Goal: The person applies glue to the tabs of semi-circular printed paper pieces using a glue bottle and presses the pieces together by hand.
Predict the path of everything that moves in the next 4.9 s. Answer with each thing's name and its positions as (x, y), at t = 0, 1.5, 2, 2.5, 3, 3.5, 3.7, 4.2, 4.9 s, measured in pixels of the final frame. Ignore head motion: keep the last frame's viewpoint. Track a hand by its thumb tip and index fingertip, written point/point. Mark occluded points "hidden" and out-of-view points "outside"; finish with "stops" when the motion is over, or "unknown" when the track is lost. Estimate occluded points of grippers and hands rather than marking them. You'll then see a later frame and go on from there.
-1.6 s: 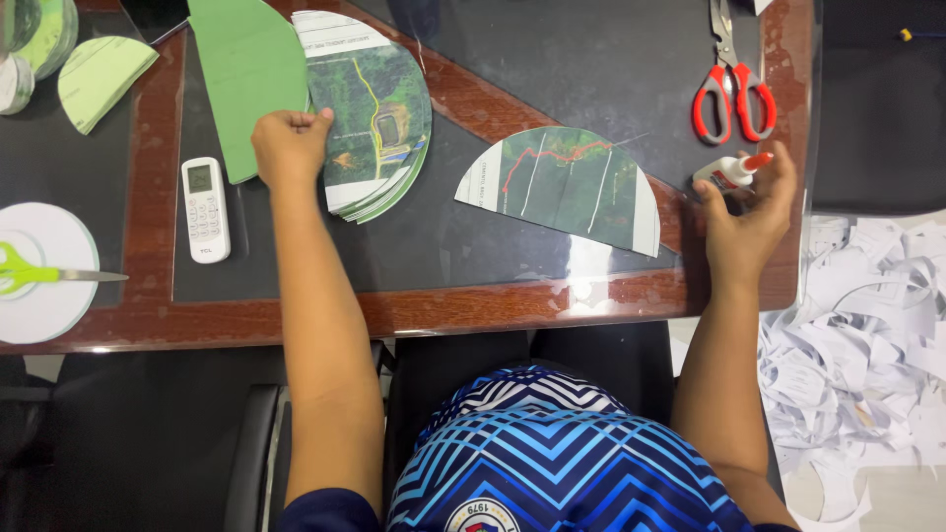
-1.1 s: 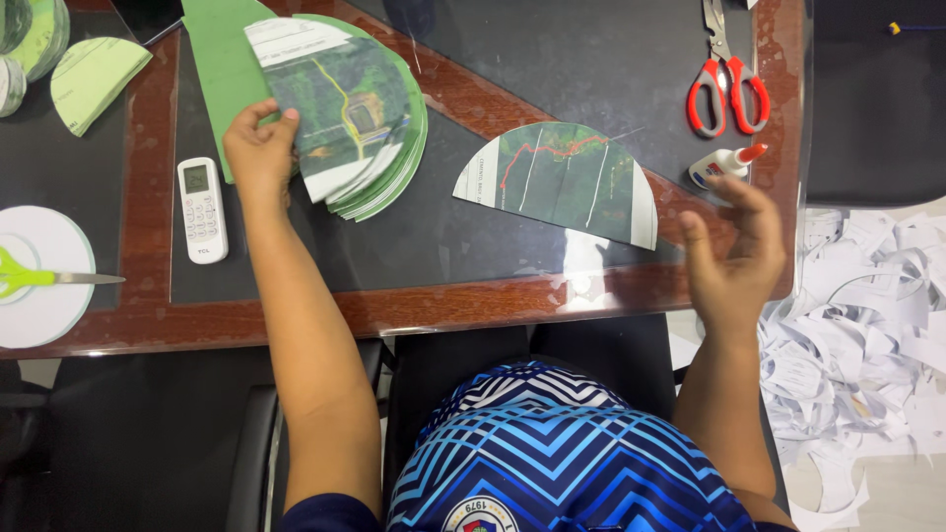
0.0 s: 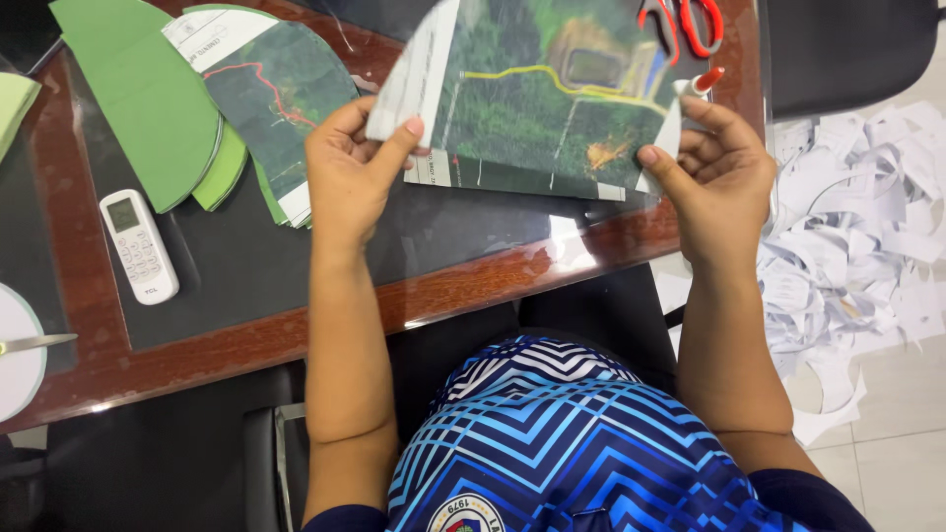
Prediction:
semicircular map paper with yellow route: (540, 92) (521, 141) stops
left hand: (411, 117)/(403, 98) (414, 155)/(407, 147) (416, 158)/(408, 148) (418, 164)/(408, 155) (420, 166)/(410, 156) (417, 162)/(412, 153) (420, 163)/(434, 135) (477, 188)/(478, 156) (482, 197)/(480, 156)
right hand: (647, 152)/(678, 106) (603, 169)/(621, 139) (602, 171)/(619, 140) (601, 173)/(618, 143) (602, 174)/(617, 148) (602, 174)/(608, 158) (599, 181)/(583, 164) (578, 191)/(578, 170) (578, 207)/(584, 173)

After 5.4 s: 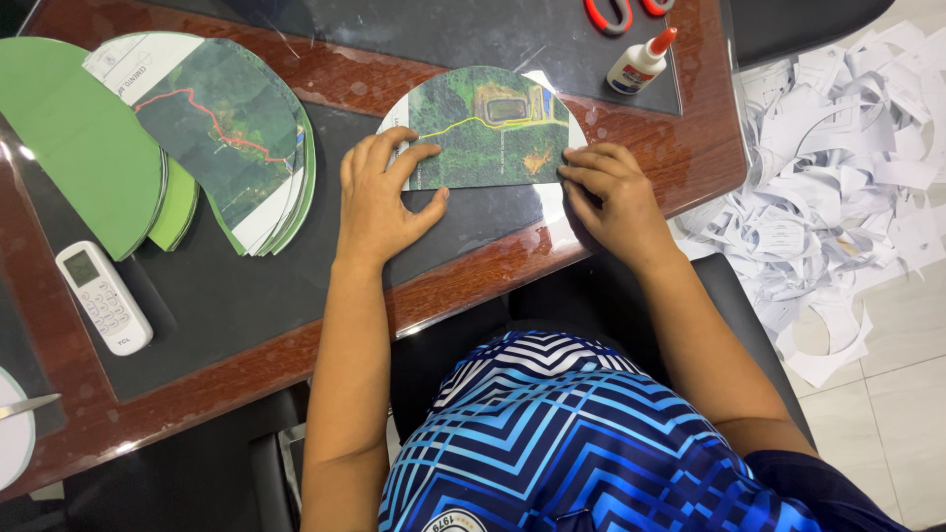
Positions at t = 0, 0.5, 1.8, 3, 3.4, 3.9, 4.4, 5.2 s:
white glue bottle with orange cap: (639, 66) (639, 66) (639, 66) (639, 66) (639, 66) (639, 66) (639, 94) (670, 104)
semicircular map paper with yellow route: (482, 130) (482, 130) (482, 130) (482, 130) (482, 130) (482, 130) (492, 157) (497, 166)
left hand: (443, 195)/(434, 154) (442, 193)/(429, 151) (442, 194)/(426, 146) (467, 182)/(424, 148) (473, 187)/(428, 137) (434, 151)/(377, 114) (458, 178)/(401, 127) (428, 183)/(403, 120)
right hand: (566, 188)/(561, 169) (530, 185)/(554, 180) (492, 178)/(444, 154) (491, 158)/(526, 152) (504, 93)/(536, 91) (642, 120)/(669, 116) (632, 114)/(665, 80) (682, 113)/(701, 74)

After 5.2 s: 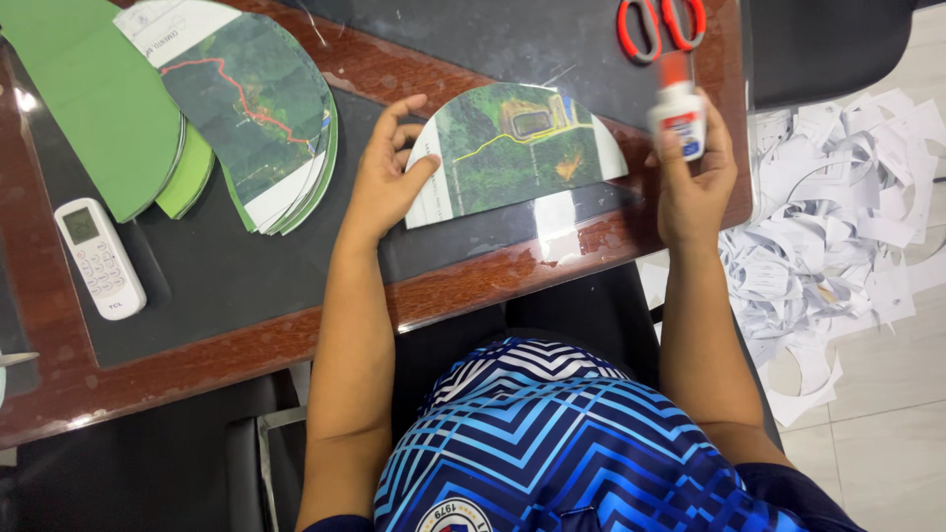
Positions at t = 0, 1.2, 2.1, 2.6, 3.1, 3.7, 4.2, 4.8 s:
white glue bottle with orange cap: (677, 115) (540, 164) (534, 167) (535, 168) (534, 168) (532, 168) (532, 156) (527, 131)
left hand: (438, 161)/(421, 96) (475, 186)/(465, 138) (482, 192)/(470, 139) stops
right hand: (681, 128)/(701, 96) (547, 164)/(558, 146) (542, 172)/(551, 154) (540, 171)/(552, 152) (538, 172)/(552, 153) (537, 170)/(549, 151) (537, 158)/(548, 142) (532, 132)/(546, 113)

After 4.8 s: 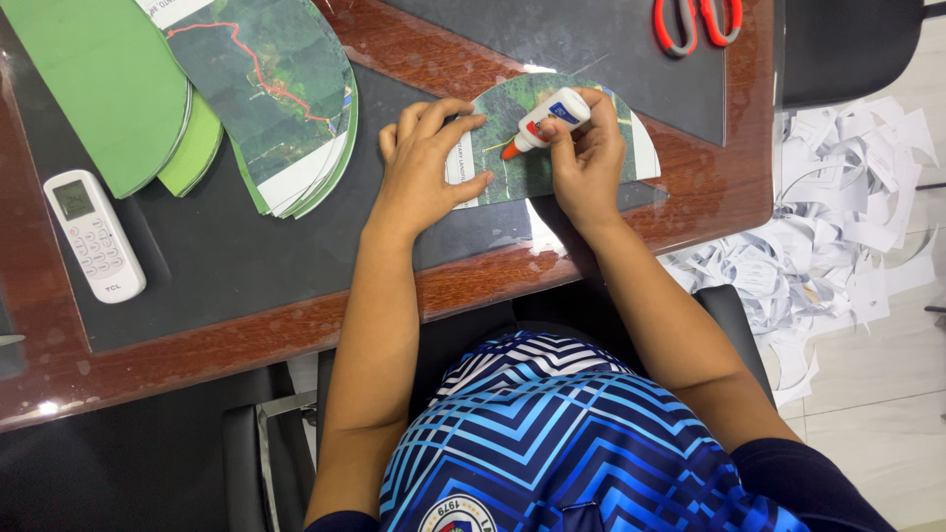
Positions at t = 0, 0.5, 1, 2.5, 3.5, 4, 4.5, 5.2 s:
white glue bottle with orange cap: (551, 120) (550, 89) (545, 60) (637, 156) (633, 146) (629, 118) (626, 75) (714, 29)
right hand: (546, 118)/(561, 99) (546, 87)/(561, 72) (540, 52)/(554, 38) (633, 156)/(654, 139) (629, 144)/(649, 130) (625, 115)/(645, 101) (623, 69)/(642, 55) (736, 25)/(717, 18)

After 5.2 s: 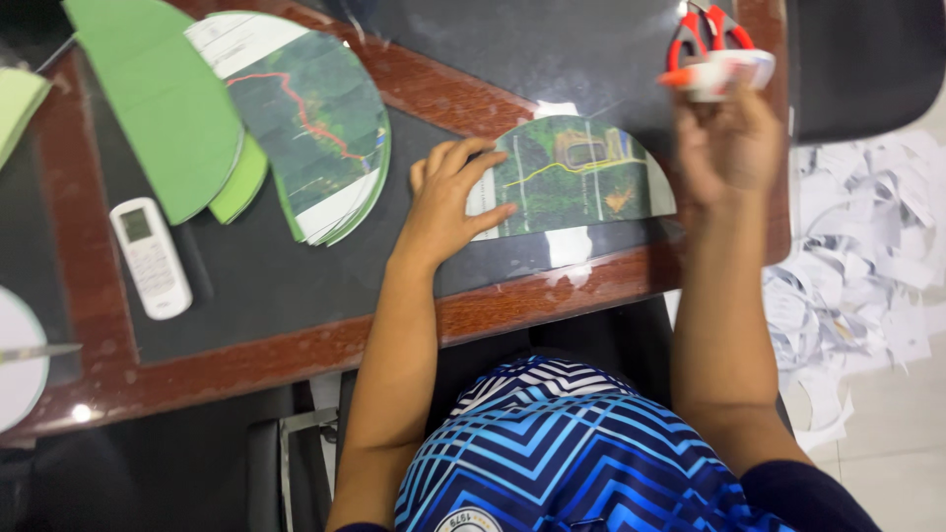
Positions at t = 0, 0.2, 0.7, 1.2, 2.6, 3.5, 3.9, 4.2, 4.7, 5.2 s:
white glue bottle with orange cap: (724, 74) (762, 91) (751, 129) (731, 137) (722, 153) stops
semicircular map paper with red route: (301, 115) (301, 115) (293, 99) (244, 112) (460, 47) (700, 173) (596, 132) (556, 157) (546, 169) (545, 174)
semicircular map paper with yellow route: hidden hidden hidden hidden (437, 85) (274, 123) stops
left hand: (516, 210)/(506, 156) (422, 132)/(413, 137) (259, 105)/(233, 121) (197, 117)/(188, 123) (407, 94)/(409, 74) (352, 134)/(290, 92) (452, 175)/(450, 163) (448, 175)/(449, 174) (449, 186)/(442, 178) (449, 190)/(439, 184)
right hand: (743, 71)/(725, 65) (795, 91)/(781, 69) (748, 126)/(772, 96) (705, 145)/(754, 120) (610, 11)/outside (790, 233)/(766, 146) (706, 143)/(735, 94) (649, 162)/(661, 141) (630, 175)/(647, 155) (627, 180)/(645, 158)

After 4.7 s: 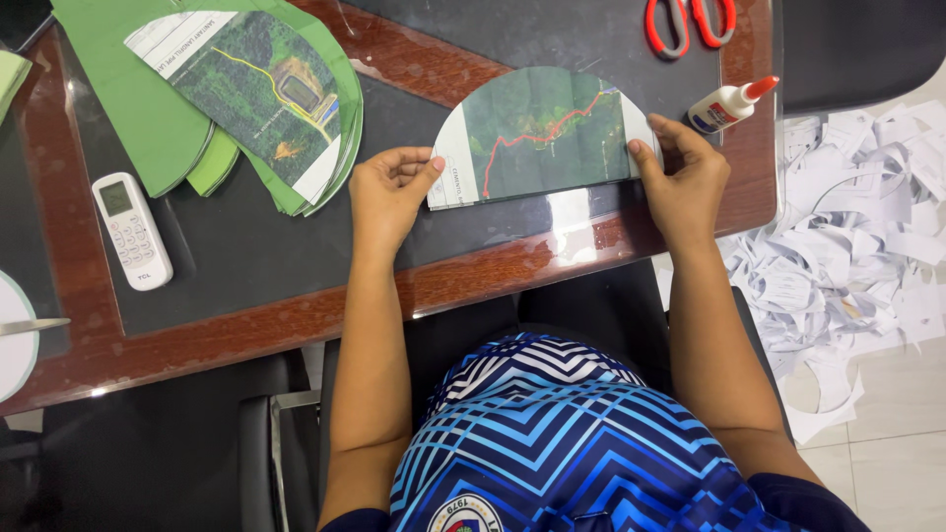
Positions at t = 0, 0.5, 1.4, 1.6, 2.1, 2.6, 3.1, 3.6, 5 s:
left hand: (441, 159)/(435, 152) (442, 164)/(433, 159) (443, 168)/(430, 161) (442, 171)/(429, 160) (441, 172)/(430, 162) (439, 177)/(457, 146) (463, 194)/(500, 178) (493, 214)/(496, 175) (496, 215)/(499, 178)
right hand: (633, 141)/(652, 118) (630, 146)/(649, 121) (623, 154)/(644, 126) (623, 155)/(642, 127) (622, 156)/(643, 128) (623, 157)/(641, 130) (623, 155)/(626, 147) (593, 187)/(625, 147) (527, 209)/(525, 192)

